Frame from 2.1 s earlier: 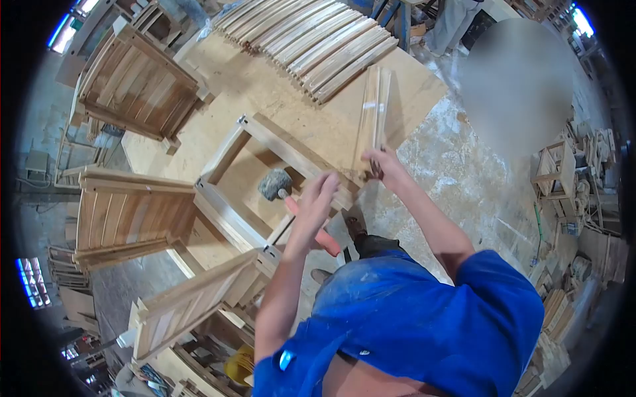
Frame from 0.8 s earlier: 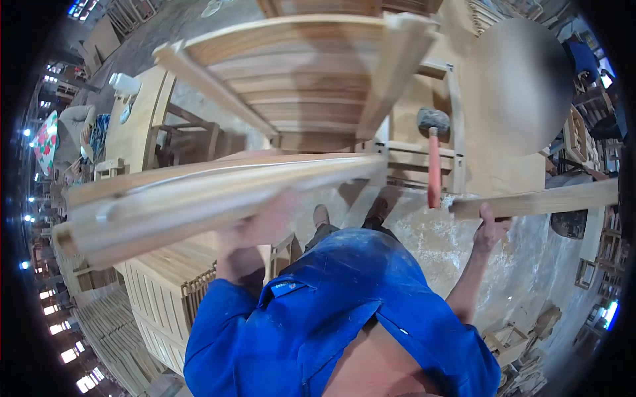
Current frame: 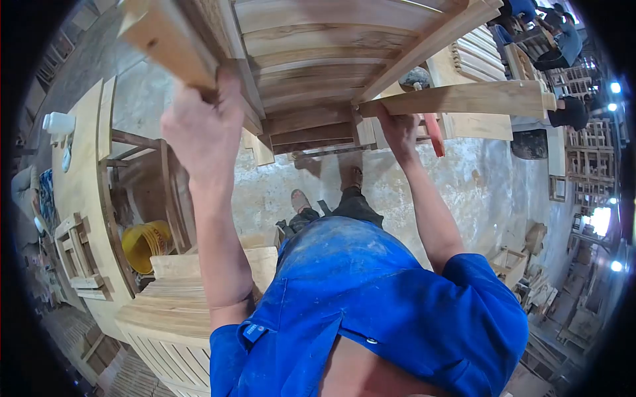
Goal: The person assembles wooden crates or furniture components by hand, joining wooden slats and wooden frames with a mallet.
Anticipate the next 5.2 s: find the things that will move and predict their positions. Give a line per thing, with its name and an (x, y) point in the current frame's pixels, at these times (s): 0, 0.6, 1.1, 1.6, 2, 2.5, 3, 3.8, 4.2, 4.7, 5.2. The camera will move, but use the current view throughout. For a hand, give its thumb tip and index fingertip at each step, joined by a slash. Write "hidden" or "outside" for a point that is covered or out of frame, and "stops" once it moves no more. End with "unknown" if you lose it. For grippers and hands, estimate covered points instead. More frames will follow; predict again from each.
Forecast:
rubber mallet with red handle: (430, 119) (430, 119) (428, 94) (464, 95) (472, 85) hidden hidden (497, 73) (489, 66) outside hidden
curved wooden slat: (194, 65) (212, 70) hidden hidden hidden hidden hidden hidden hidden hidden hidden
curved wooden slat: (457, 100) (428, 64) hidden hidden hidden hidden hidden hidden hidden hidden hidden
wooden side frame: (398, 81) (398, 81) (398, 81) (401, 81) (462, 31) (466, 6) outside outside outside outside outside
left hand: (226, 73)/(211, 86) (242, 81)/(221, 86) (403, 156)/(398, 149) (435, 123)/(430, 102) (500, 78)/(482, 56) unknown
right hand: (380, 103)/(383, 99) (364, 111)/(376, 109) (435, 120)/(439, 99) (472, 125)/(477, 112) (479, 101)/(474, 92) unknown

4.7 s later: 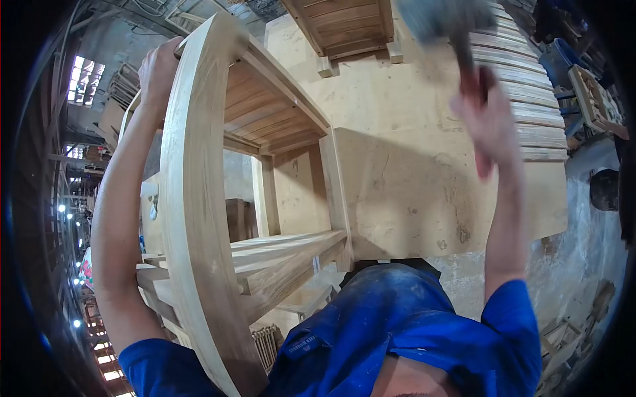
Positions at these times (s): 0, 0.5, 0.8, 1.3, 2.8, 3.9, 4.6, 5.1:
rubber mallet with red handle: (465, 65) outside (151, 57) (151, 66) (78, 178) (85, 219) (187, 325) (302, 284)
wooden side frame: (194, 208) (203, 213) (228, 220) (201, 230) (258, 183) (180, 166) (180, 166) (182, 155)
left hand: (190, 50)/(187, 42) (197, 53)/(190, 47) (200, 63)/(189, 61) (85, 176)/(73, 143) (171, 104)/(170, 96) (174, 226)/(158, 208) (173, 243)/(152, 230) (157, 201)/(154, 182)
right hand: (458, 93)/(466, 68) outside (274, 18)/(252, 5) (282, 13)/outside (100, 136)/(105, 119) (105, 245)/(88, 204) (246, 333)/(258, 317) (361, 249)/(368, 238)

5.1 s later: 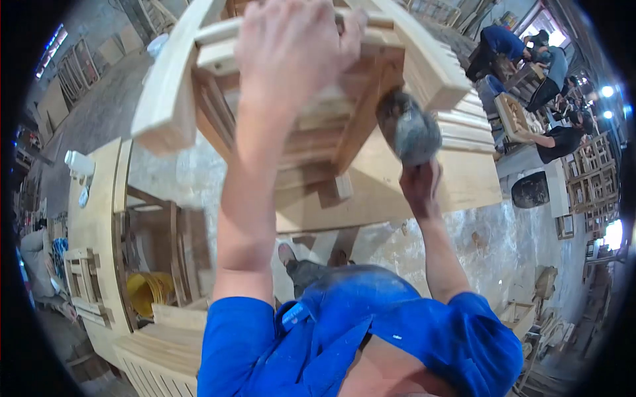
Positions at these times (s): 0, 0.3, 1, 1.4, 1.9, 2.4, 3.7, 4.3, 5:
rubber mallet with red handle: (412, 144) (464, 145) (455, 27) outside hidden outside (383, 140) (382, 132) hidden
wooden side frame: (298, 30) (290, 34) (281, 40) (262, 38) (262, 38) (262, 38) outside outside outside
wooden chair assembly with slatted panels: (308, 119) (308, 119) (308, 119) (308, 119) (308, 119) (308, 119) (272, 12) (270, 17) (270, 17)
left hand: (361, 18)/(318, 15) (361, 13)/(317, 21) (358, 14)/(309, 23) (271, 164)/(213, 137) (235, 124)/(202, 106) (243, 146)/(225, 135) outside/(237, 1) (298, 162)/(276, 139) (96, 284)/(99, 296)
right hand: (404, 159)/(411, 147) (460, 163)/(452, 161) (472, 61)/(462, 41) unknown

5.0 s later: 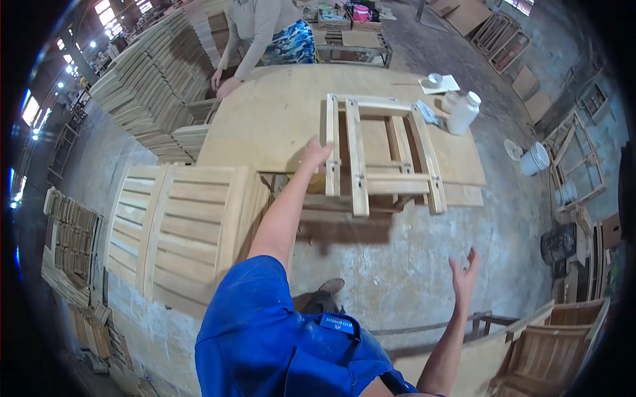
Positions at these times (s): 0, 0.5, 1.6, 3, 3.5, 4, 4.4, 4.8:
wooden side frame: (368, 149) (369, 143) (445, 344) (424, 383) stops
wooden side frame: (395, 159) (391, 152) outside outside stops
slatted wooden panel: (194, 233) (194, 233) hidden (200, 224) (202, 251) (315, 355) outside outside
left hand: (334, 144)/(315, 138) (339, 149)/(325, 135) (433, 334)/(444, 320) (202, 327)/(186, 306) (195, 343)/(185, 337) outside outside outside
right hand: (452, 259)/(473, 248) (427, 198)/(432, 176) outside outside/(414, 385) (364, 395)/(378, 385) outside unknown

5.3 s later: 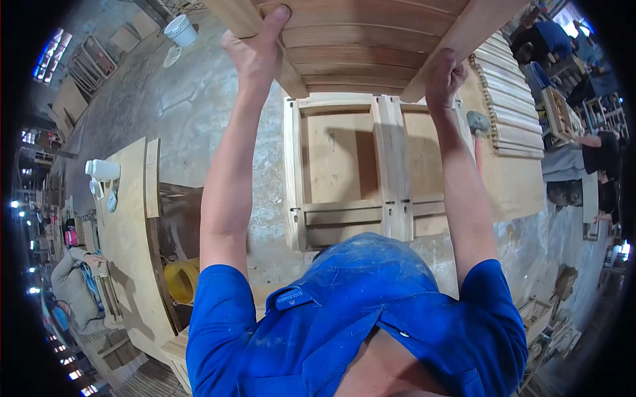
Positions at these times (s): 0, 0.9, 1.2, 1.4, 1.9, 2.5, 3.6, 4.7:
rubber mallet with red handle: (478, 141) (478, 141) (478, 138) (479, 140) (544, 65) (572, 27) (448, 185) (455, 182)
slatted wooden panel: (363, 40) (323, 26) (341, 37) (334, 38) (333, 24) (327, 44) (337, 47) (337, 47)
left hand: (284, 9)/(269, 4) (272, 39)/(263, 42) (281, 27)/(265, 31) (274, 32)/(261, 33) (286, 24)/(279, 24) (290, 29)/(276, 30) (326, 155)/(307, 138) (504, 191)/(498, 190)
right hand: (445, 49)/(432, 63) (389, 65)/(398, 61) (484, 143)/(489, 152) (483, 147)/(484, 152) (534, 69)/(541, 54) outside (453, 195)/(457, 197) (514, 205)/(515, 204)

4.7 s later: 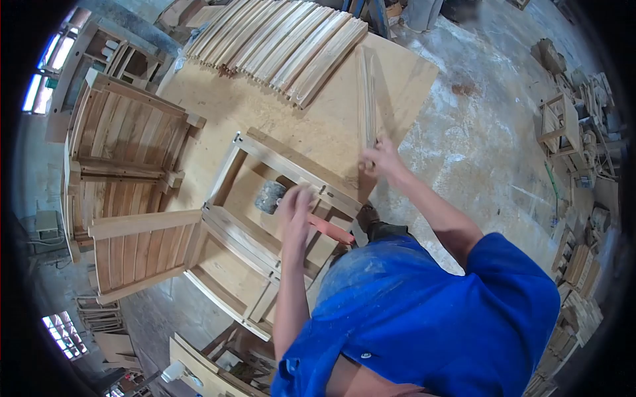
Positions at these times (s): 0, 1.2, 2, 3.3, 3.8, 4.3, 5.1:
curved wooden slat: (364, 104) (144, 321) (149, 277) (137, 273) hidden hidden hidden
curved wooden slat: (373, 104) (377, 150) (157, 217) (137, 260) hidden hidden hidden
left hand: (306, 192)/(309, 189) (170, 289)/(169, 291) (171, 276)/(167, 278) (174, 279)/(168, 278) (238, 364)/(239, 362) outside outside
right hand: (361, 154)/(368, 143) (410, 185)/(410, 180) (100, 230)/(100, 214) (105, 240)/(88, 236) (223, 313)/(196, 290) (330, 354)/(322, 349) outside/(351, 396)

